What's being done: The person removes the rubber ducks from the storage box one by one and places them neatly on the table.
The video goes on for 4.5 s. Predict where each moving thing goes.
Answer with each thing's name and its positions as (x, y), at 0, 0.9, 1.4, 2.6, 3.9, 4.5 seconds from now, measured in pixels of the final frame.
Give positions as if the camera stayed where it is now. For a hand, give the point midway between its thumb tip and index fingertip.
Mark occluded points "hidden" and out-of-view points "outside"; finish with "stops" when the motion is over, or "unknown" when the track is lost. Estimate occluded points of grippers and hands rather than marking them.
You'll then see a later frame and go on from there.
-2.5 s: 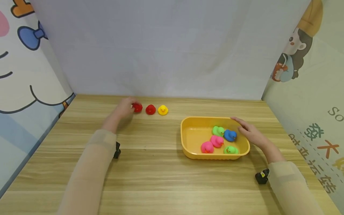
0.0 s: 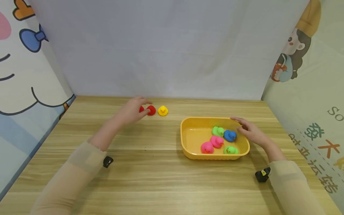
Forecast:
left hand: (150, 108) (171, 117) (183, 123) (202, 137) (207, 146) (205, 147)

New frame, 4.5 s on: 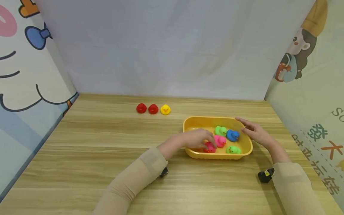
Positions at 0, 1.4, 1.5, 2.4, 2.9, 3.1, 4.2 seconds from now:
pink rubber duck: (210, 148) (204, 141) (203, 140) (199, 138) (195, 134) (190, 131) (167, 117)
left hand: (208, 146) (203, 139) (202, 139) (199, 138) (193, 134) (189, 132) (164, 118)

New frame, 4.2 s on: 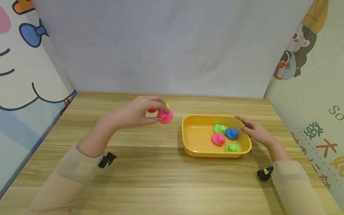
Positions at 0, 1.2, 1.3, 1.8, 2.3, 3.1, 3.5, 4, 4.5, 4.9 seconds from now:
pink rubber duck: (165, 116) (140, 95) (138, 93) (129, 91) (126, 91) (127, 99) (126, 102) (128, 106) stops
left hand: (163, 117) (136, 98) (134, 97) (127, 94) (124, 94) (127, 99) (127, 102) stops

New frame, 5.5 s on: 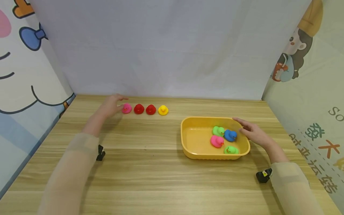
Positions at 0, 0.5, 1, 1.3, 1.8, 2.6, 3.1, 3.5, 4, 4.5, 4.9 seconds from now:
left hand: (127, 103) (127, 102) (131, 101) (135, 101) (145, 100) (166, 103) (180, 111) (193, 120) (203, 129) (210, 135) (215, 137)

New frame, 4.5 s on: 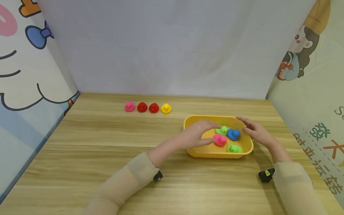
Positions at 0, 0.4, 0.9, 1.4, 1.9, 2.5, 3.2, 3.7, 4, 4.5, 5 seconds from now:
pink rubber duck: (220, 140) (220, 140) (220, 140) (220, 140) (221, 140) (217, 141) (214, 139) (212, 135) (209, 132) (206, 127) (203, 123)
left hand: (213, 133) (218, 136) (222, 140) (223, 140) (221, 140) (216, 140) (213, 137) (211, 134) (208, 131) (204, 127) (201, 124)

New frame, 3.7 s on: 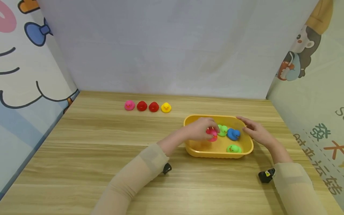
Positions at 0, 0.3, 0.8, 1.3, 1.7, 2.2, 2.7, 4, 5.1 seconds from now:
pink rubber duck: (212, 135) (209, 132) (206, 126) (204, 123) (200, 121) (192, 116) (181, 111) (168, 113) (165, 119)
left hand: (211, 133) (208, 131) (204, 126) (201, 123) (198, 121) (191, 116) (179, 111) (168, 113) (166, 117)

